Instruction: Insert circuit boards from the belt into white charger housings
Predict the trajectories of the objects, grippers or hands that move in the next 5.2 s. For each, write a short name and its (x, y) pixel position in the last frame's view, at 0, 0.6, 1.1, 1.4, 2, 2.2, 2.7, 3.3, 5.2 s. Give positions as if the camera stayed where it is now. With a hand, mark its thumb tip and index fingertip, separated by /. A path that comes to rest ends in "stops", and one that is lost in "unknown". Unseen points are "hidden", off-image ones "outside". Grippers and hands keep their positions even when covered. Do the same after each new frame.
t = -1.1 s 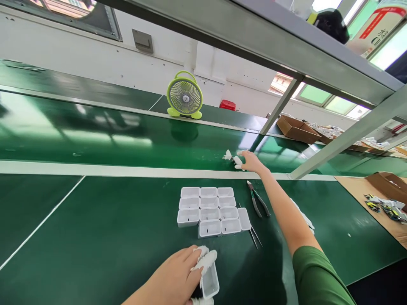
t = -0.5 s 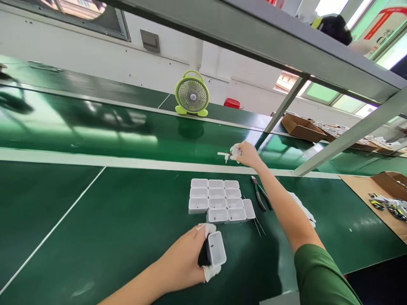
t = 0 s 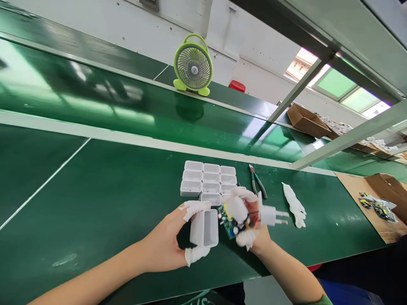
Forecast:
white charger housing: (205, 228) (205, 240) (202, 237) (202, 237) (202, 237) (202, 238) (203, 239) (205, 248) (205, 228)
circuit board with white plug cap: (238, 215) (230, 235) (226, 238) (225, 238) (224, 236) (223, 236) (218, 237) (215, 256) (199, 227)
left hand: (202, 241)/(209, 207) (203, 253)/(212, 216) (207, 256)/(214, 214) (205, 253)/(213, 215) (204, 252)/(210, 216) (205, 255)/(211, 216) (204, 256)/(214, 216) (203, 281)/(214, 218) unknown
right hand: (238, 248)/(235, 194) (225, 303)/(232, 217) (216, 279)/(229, 220) (214, 274)/(225, 221) (216, 262)/(227, 218) (217, 259)/(225, 218) (213, 264)/(220, 217) (215, 258)/(207, 239) (204, 241)/(201, 220)

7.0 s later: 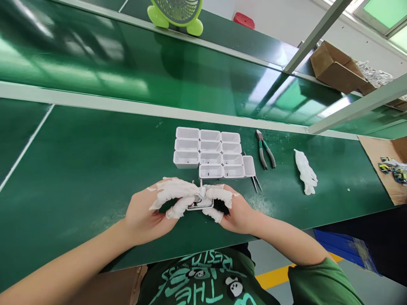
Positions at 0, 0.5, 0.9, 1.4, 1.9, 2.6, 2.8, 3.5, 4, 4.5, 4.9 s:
white charger housing: (202, 201) (196, 200) (205, 202) (219, 204) (218, 204) (220, 208) (220, 208) (220, 212) (207, 247) (187, 272) hidden
circuit board with white plug cap: (198, 200) (193, 197) (201, 200) (211, 203) (212, 200) (212, 204) (213, 204) (214, 206) (218, 201) (193, 219) hidden
left hand: (183, 195)/(195, 196) (180, 183)/(187, 175) (167, 180)/(175, 178) (209, 220)/(203, 192) (205, 211)/(203, 191) (195, 204)/(199, 198) (196, 203)/(203, 194) (192, 208)/(205, 212) (189, 246)/(204, 212) (194, 232)/(208, 199) (192, 211)/(198, 185)

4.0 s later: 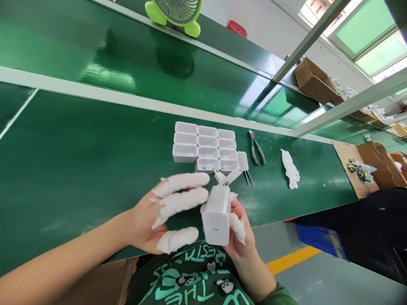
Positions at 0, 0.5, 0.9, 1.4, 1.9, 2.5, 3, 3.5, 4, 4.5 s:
white charger housing: (216, 215) (211, 219) (233, 179) (249, 110) (247, 93) stops
circuit board with white plug cap: (225, 180) (212, 183) (261, 151) (245, 100) (244, 81) stops
white charger housing: (242, 161) (242, 161) (242, 161) (242, 161) (242, 161) (242, 161) (244, 163) (253, 174) (210, 208) (203, 204)
left hand: (194, 225)/(211, 190) (197, 214)/(212, 183) (194, 197)/(205, 169) (189, 174)/(201, 160) (191, 176)/(201, 165) (192, 180)/(206, 174) (187, 175)/(201, 167) (186, 176)/(196, 173) (203, 218)/(207, 203) (200, 202)/(185, 206)
right hand: (229, 214)/(221, 203) (225, 212)/(209, 199) (237, 183)/(246, 175) (243, 108)/(247, 101) (247, 150)/(245, 139) (251, 161)/(245, 157) (258, 165)/(254, 167) (261, 176)/(260, 179) (224, 204)/(229, 211) (225, 189)/(216, 198)

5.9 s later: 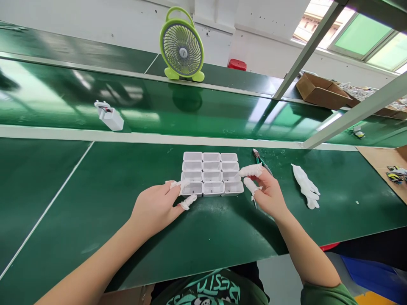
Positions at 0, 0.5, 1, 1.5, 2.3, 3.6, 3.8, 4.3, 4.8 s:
left hand: (190, 193)/(179, 197) (195, 196)/(183, 177) (194, 195)/(183, 182) (197, 195)/(185, 172) (196, 195)/(188, 167) (194, 192)/(184, 160) (189, 188)/(182, 158) (197, 195)/(193, 159) (199, 194)/(193, 158)
right hand: (246, 179)/(239, 175) (235, 199)/(245, 194) (234, 196)/(243, 195) (234, 198)/(242, 190) (232, 194)/(232, 166) (232, 199)/(234, 164) (232, 201)/(238, 157) (227, 198)/(236, 154) (226, 197)/(233, 154)

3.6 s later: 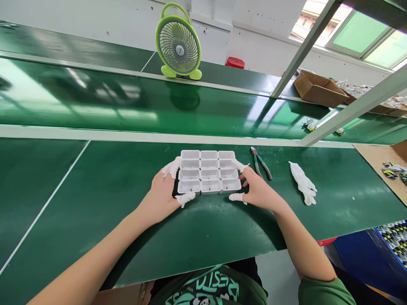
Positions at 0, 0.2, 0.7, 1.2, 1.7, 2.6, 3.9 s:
left hand: (192, 190)/(181, 158) (187, 186)/(180, 156) (195, 193)/(191, 157) stops
right hand: (230, 197)/(232, 161) (230, 198)/(236, 155) (224, 195)/(233, 151) (224, 195)/(231, 152) (223, 194)/(227, 154) (220, 196)/(226, 154) (215, 196)/(223, 155)

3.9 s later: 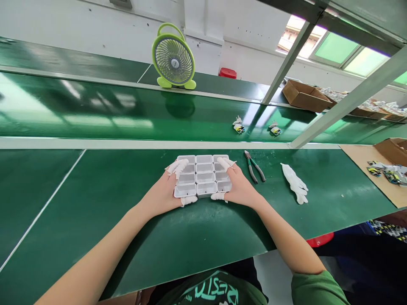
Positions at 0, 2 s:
white charger housing: (185, 191) (207, 226)
circuit board with white plug cap: (274, 130) (227, 130)
left hand: (194, 198)/(186, 161) (203, 235)/(207, 209)
right hand: (210, 198)/(217, 158) (227, 132)/(232, 130)

